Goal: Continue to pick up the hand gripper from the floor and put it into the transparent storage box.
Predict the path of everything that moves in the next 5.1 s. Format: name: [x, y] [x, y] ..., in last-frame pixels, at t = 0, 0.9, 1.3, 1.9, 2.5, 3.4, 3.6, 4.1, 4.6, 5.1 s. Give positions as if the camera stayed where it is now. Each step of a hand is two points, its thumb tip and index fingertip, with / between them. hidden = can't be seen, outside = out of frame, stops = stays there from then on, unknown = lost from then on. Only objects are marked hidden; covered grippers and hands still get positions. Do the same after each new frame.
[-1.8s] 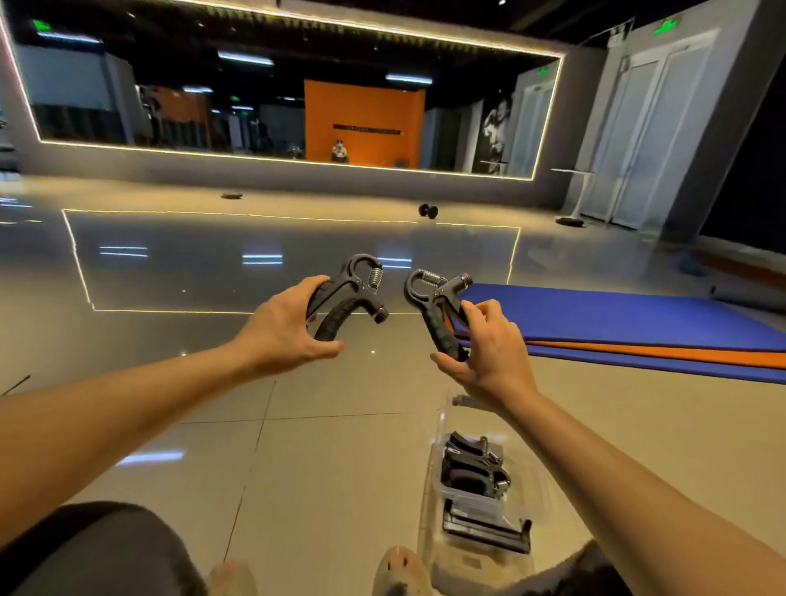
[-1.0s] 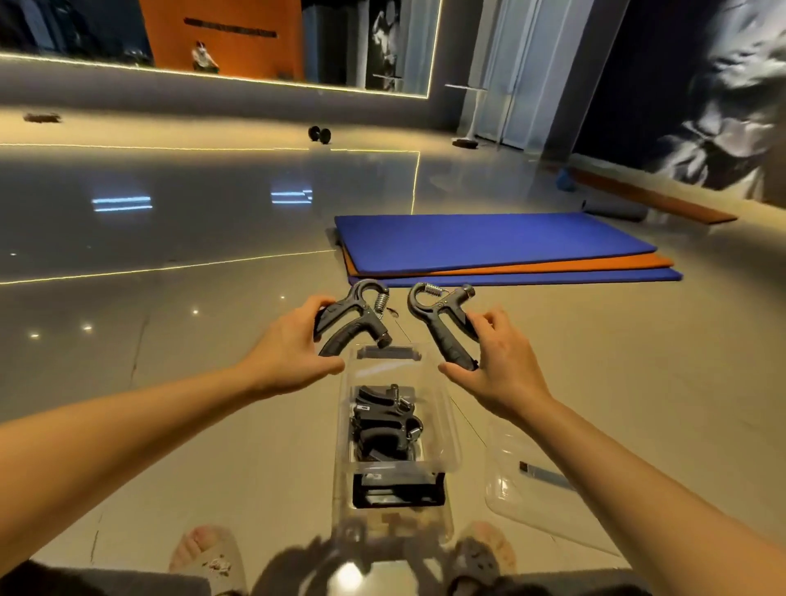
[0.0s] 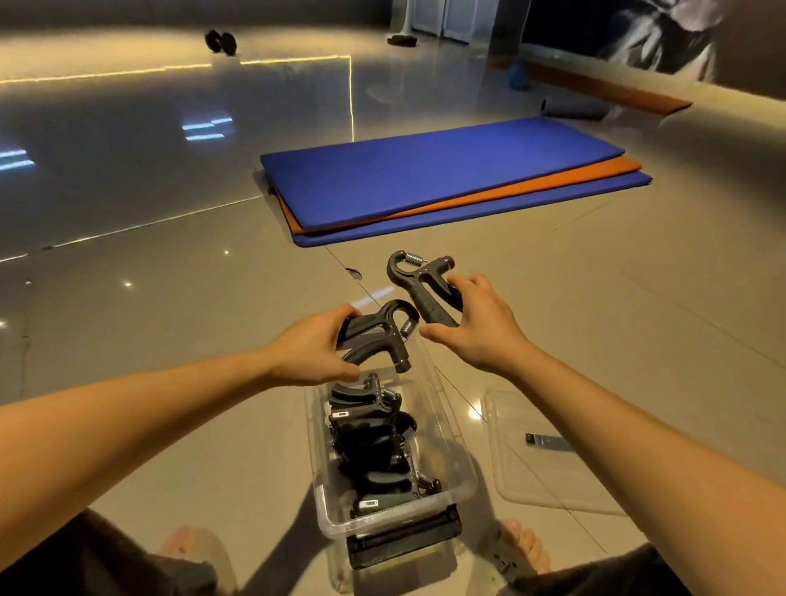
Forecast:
black hand gripper: [379, 334] [380, 415] [391, 426] [391, 434] [390, 435] [382, 431] stops
black hand gripper: [425, 285] [443, 310] [441, 315] [441, 319] [438, 323] [410, 325] [416, 333] [411, 365] [403, 432] [403, 470]
left hand: [366, 371]/[367, 326] [367, 423]/[363, 395] [380, 433]/[375, 408] [374, 442]/[377, 409] [377, 441]/[375, 409] [412, 317]/[407, 317] [418, 343]/[414, 336] [411, 401]/[397, 336] [394, 468]/[389, 423] [390, 499]/[392, 445]
right hand: [418, 324]/[441, 278] [440, 346]/[463, 306] [438, 350]/[461, 310] [440, 355]/[462, 315] [437, 359]/[457, 321] [442, 292]/[439, 313] [427, 311]/[434, 338] [450, 367]/[445, 371] [426, 450]/[419, 410] [438, 425]/[437, 384]

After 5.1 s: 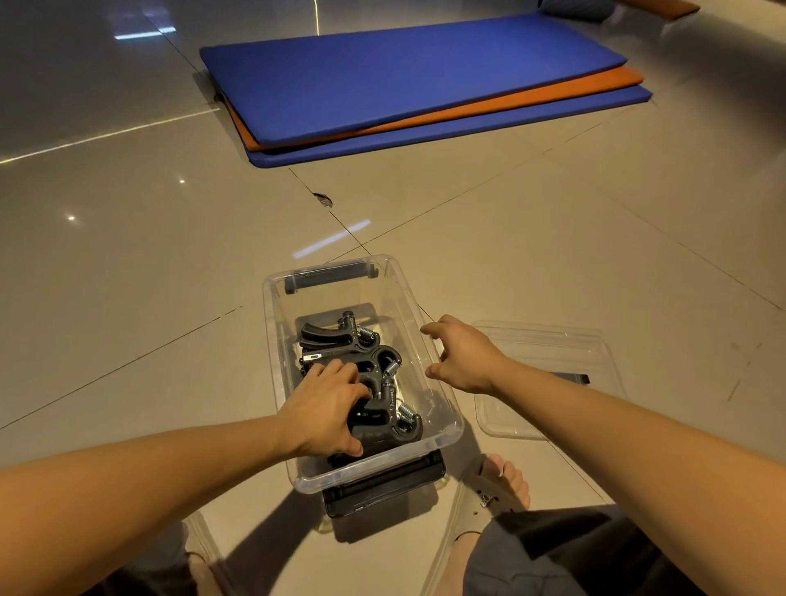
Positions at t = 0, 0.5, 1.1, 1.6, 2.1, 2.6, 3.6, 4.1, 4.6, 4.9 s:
black hand gripper: [383, 417] [391, 417] [387, 421] [385, 424] [371, 435] stops
left hand: [370, 447]/[370, 390] [382, 451]/[378, 385] [366, 445]/[372, 408] [367, 450]/[370, 400] [359, 397]/[353, 364] outside unknown
right hand: [422, 368]/[421, 323] [427, 375]/[422, 317] [427, 376]/[421, 317] [427, 377]/[421, 317] [408, 353]/[408, 304] outside outside outside outside outside

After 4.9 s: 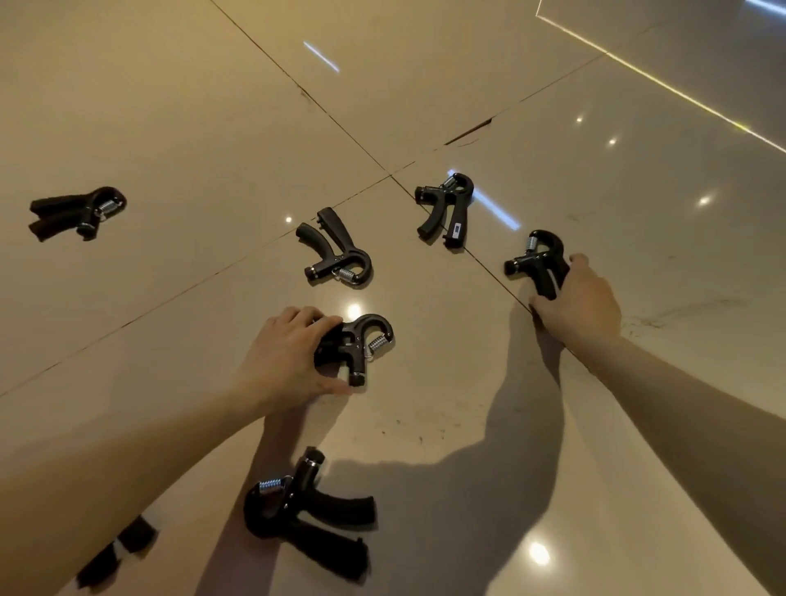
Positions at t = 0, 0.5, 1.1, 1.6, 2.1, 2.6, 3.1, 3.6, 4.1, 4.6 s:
black hand gripper: [352, 345] [360, 379] [622, 554] hidden hidden hidden hidden hidden hidden hidden
black hand gripper: [540, 262] [529, 339] outside hidden hidden hidden hidden hidden hidden hidden
left hand: [359, 375]/[341, 319] [361, 407]/[352, 385] outside/[613, 569] unknown
right hand: [532, 291]/[566, 272] [528, 376]/[553, 354] outside unknown

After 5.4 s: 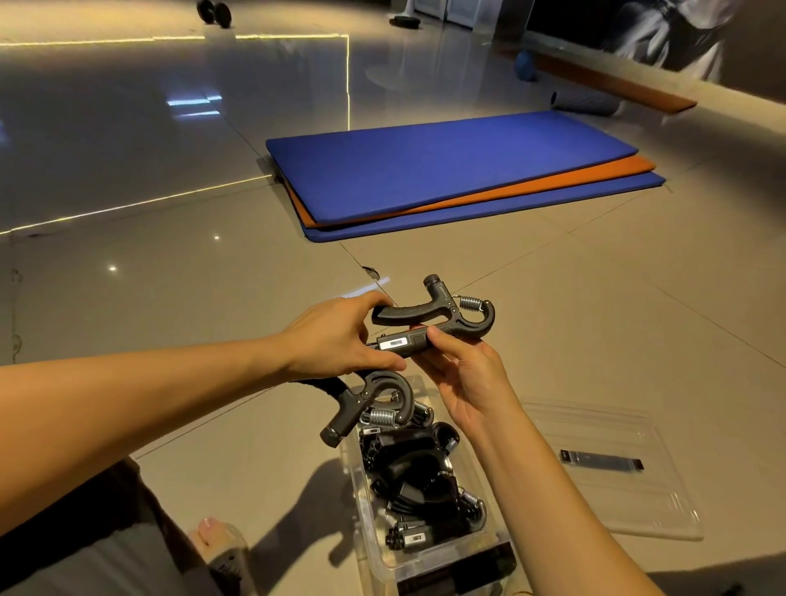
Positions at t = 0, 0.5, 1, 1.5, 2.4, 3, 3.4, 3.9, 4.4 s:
black hand gripper: [360, 398] [349, 402] [343, 398] [328, 403] [332, 396] [331, 395] [366, 369] [398, 351] [405, 340]
black hand gripper: [432, 322] [420, 333] [410, 360] [395, 397] [391, 408] [390, 410] [405, 412] stops
left hand: [406, 359]/[396, 303] [397, 364]/[399, 310] [386, 356]/[375, 316] [356, 349]/[325, 392] [348, 356]/[316, 389] [348, 351]/[313, 387] [375, 332]/[352, 363] [386, 347]/[382, 354] [393, 355]/[382, 335]
right hand: [424, 334]/[425, 325] [426, 365]/[433, 285] [417, 396]/[423, 324] [399, 428]/[408, 365] [398, 430]/[401, 381] [399, 427]/[404, 376] [389, 331]/[381, 341] [431, 327]/[424, 323] [438, 326]/[434, 321]

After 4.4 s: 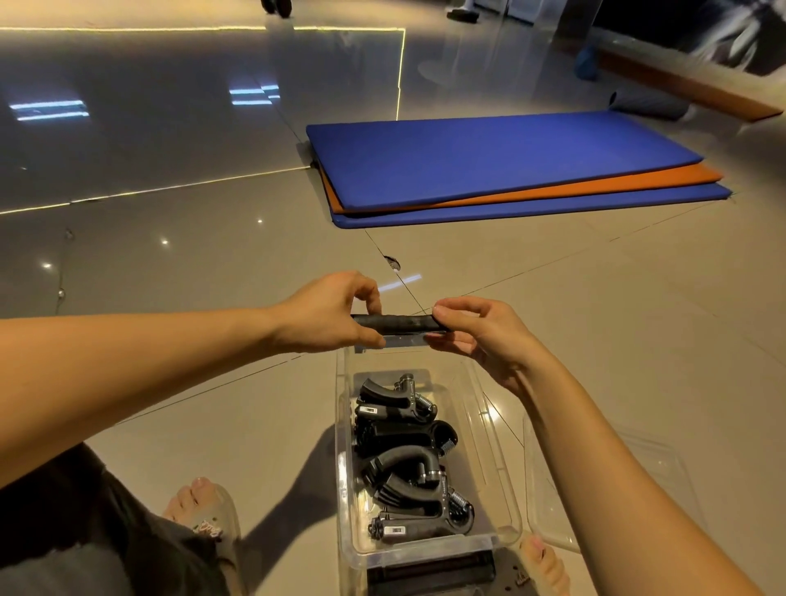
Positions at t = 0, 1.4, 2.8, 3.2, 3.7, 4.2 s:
black hand gripper: [400, 324] [391, 390] hidden hidden hidden hidden
left hand: [385, 339]/[377, 317] [357, 427]/[354, 349] outside unknown
right hand: [435, 313]/[434, 310] [400, 413]/[408, 370] [88, 395]/[112, 371] outside unknown

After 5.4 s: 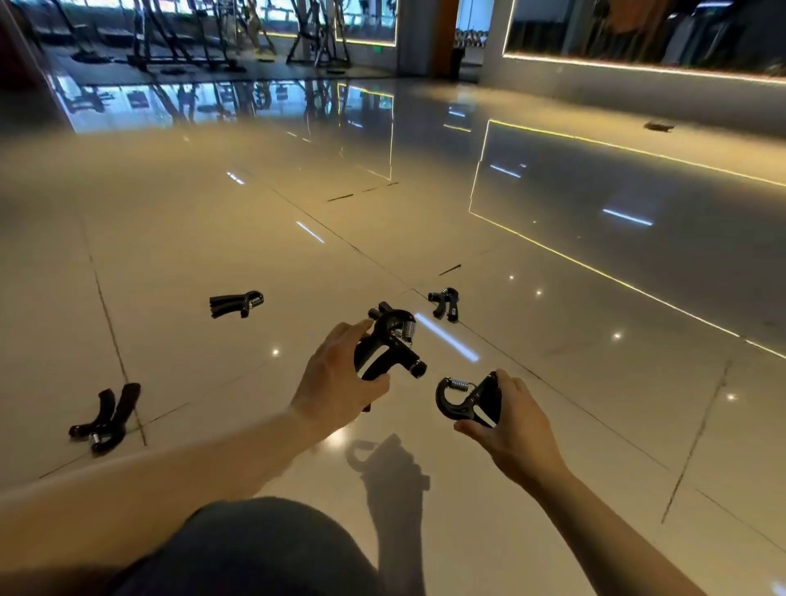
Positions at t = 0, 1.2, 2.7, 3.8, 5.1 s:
black hand gripper: [387, 349] hidden hidden hidden outside

